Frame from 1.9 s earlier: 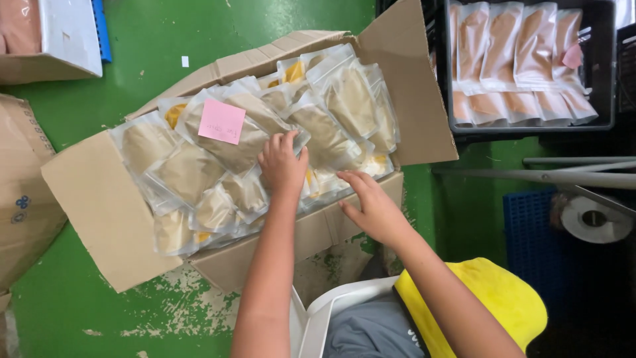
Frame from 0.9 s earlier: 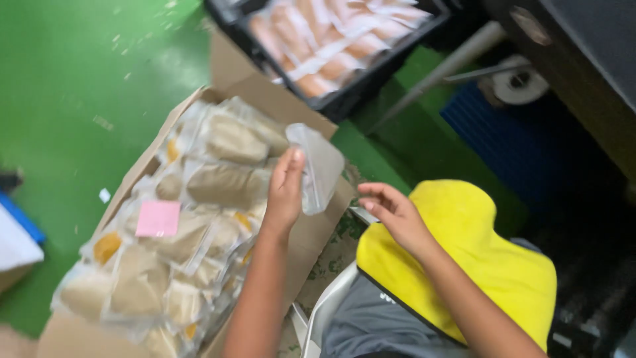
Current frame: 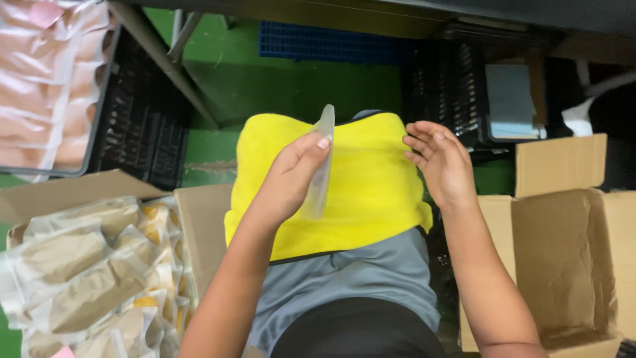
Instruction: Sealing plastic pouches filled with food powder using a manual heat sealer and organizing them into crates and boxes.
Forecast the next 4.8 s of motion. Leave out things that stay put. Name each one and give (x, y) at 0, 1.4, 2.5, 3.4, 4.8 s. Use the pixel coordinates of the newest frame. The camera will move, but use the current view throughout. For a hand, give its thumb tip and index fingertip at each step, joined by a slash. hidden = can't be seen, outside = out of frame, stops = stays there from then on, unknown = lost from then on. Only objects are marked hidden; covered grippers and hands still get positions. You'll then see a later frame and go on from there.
clear pouch of beige powder: (320, 164) (381, 180) (367, 186) (362, 183) (356, 198)
yellow towel with dark trim: (328, 184) (336, 192) (326, 190) (313, 187) (317, 189)
left hand: (321, 148)/(338, 150) (425, 219)/(410, 220) (395, 199)/(399, 182) (408, 228)/(403, 222) (406, 184)/(398, 188)
right hand: (438, 134)/(420, 125) (444, 213)/(435, 196) (406, 202)/(404, 209) (409, 193)/(400, 186) (407, 193)/(401, 187)

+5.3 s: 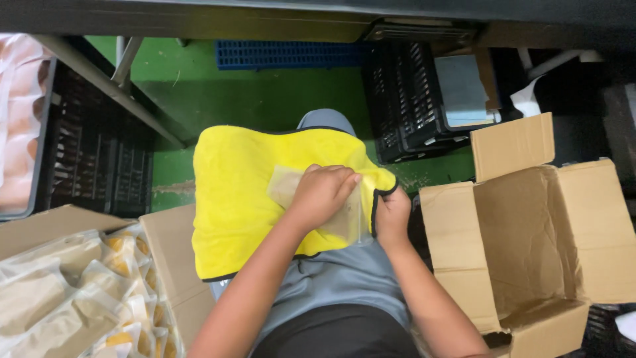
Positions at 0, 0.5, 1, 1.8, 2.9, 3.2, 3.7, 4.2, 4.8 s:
yellow towel with dark trim: (286, 199) (284, 199) (281, 200) (278, 203) (281, 204) (278, 205) stops
left hand: (358, 176)/(353, 188) (354, 180)/(348, 192) (349, 173)/(341, 188) (347, 162)/(339, 174) (362, 175)/(360, 173) (372, 183)/(359, 186) (362, 170)/(353, 175) (352, 171)/(345, 173) (354, 173)/(343, 178)
right hand: (368, 185)/(369, 179) (361, 183)/(356, 181) (352, 183)/(360, 170) (335, 224)/(340, 205) (369, 194)/(369, 177) (368, 190)/(368, 176) (355, 199)/(357, 178) (351, 196)/(354, 180) (351, 188)/(352, 178)

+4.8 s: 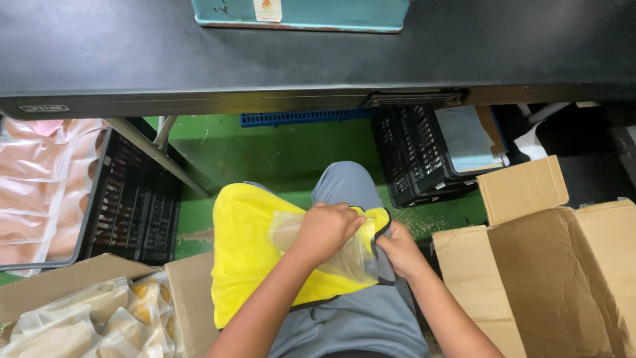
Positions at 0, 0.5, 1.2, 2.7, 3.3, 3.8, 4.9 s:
clear pouch of beige powder: (320, 244) (320, 245) (316, 246) (321, 242) (319, 242) (324, 228) (321, 216)
yellow towel with dark trim: (290, 254) (290, 253) (288, 252) (294, 252) (290, 254) (310, 250) (316, 249)
left hand: (362, 220)/(352, 225) (360, 217)/(350, 226) (355, 217)/(345, 232) (356, 217)/(352, 227) (351, 213)/(349, 220) (325, 204)/(328, 213) (294, 196)/(307, 218)
right hand: (361, 234)/(362, 225) (365, 228)/(365, 214) (363, 225)/(364, 213) (393, 210)/(380, 209) (362, 236)/(365, 218) (407, 227)/(408, 215) (414, 214)/(417, 195)

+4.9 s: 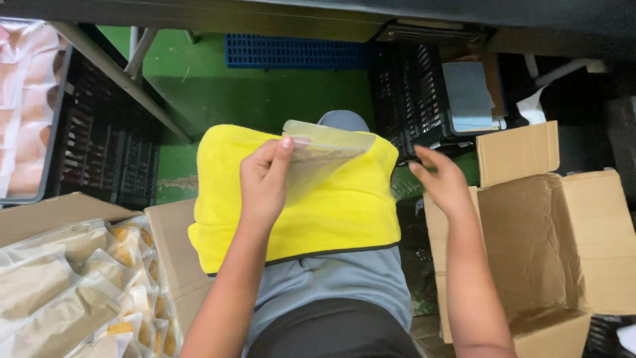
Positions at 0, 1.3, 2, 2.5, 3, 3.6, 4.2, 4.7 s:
clear pouch of beige powder: (320, 159) (345, 150) (333, 10) outside outside outside stops
left hand: (291, 135)/(304, 161) (341, 216)/(330, 164) (343, 82)/(321, 49) outside outside outside outside outside
right hand: (409, 169)/(414, 150) (394, 121)/(388, 119) outside outside unknown

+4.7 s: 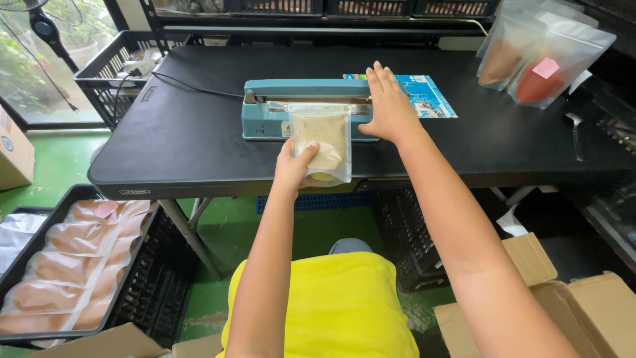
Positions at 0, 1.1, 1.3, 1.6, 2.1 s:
left hand: (318, 140)/(299, 134) (314, 144)/(305, 138) (314, 144)/(307, 141) stops

